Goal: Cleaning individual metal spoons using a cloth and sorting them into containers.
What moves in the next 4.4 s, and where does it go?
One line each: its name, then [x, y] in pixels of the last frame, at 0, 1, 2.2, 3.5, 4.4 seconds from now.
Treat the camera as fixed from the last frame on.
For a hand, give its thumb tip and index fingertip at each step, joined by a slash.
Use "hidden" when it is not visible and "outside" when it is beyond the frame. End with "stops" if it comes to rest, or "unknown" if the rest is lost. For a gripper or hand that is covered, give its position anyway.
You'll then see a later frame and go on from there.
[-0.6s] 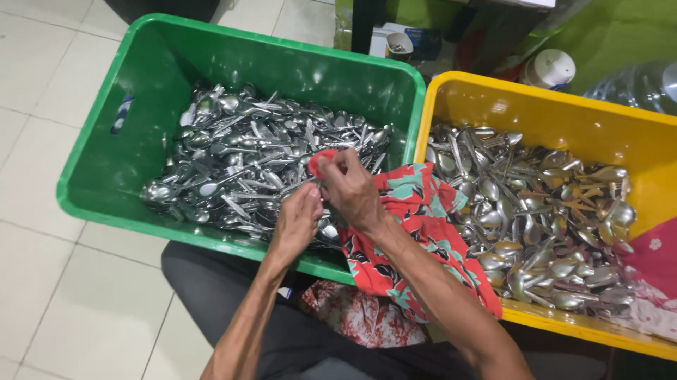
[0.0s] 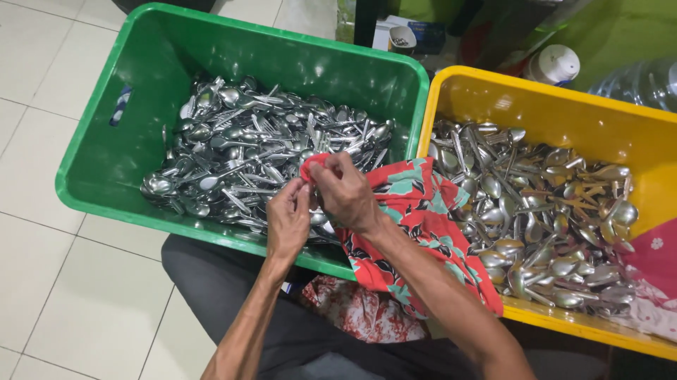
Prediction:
metal spoon: [309, 182] [308, 194] [304, 177] [327, 202] hidden
left hand: [306, 190]/[320, 186] [304, 200]/[313, 196] [289, 148]/[317, 159] [307, 204]/[320, 206] [370, 160]/[376, 151]
right hand: [312, 172]/[311, 169] [314, 174]/[317, 178] [308, 182]/[306, 181] [333, 151]/[335, 151] [355, 156]/[356, 142]

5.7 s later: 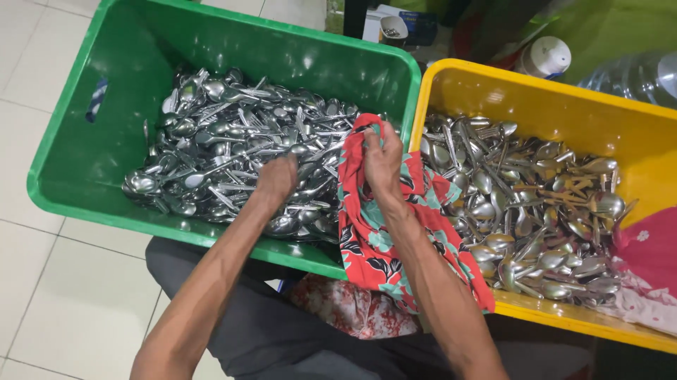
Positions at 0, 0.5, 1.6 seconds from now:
red floral cloth: [402, 227] [397, 228] [390, 234]
metal spoon: hidden [293, 151] [290, 130]
left hand: [290, 172]/[289, 166] [278, 180]/[288, 185] [291, 170]/[299, 177]
right hand: [366, 134]/[361, 132] [344, 141]/[347, 132] [310, 198]/[299, 167]

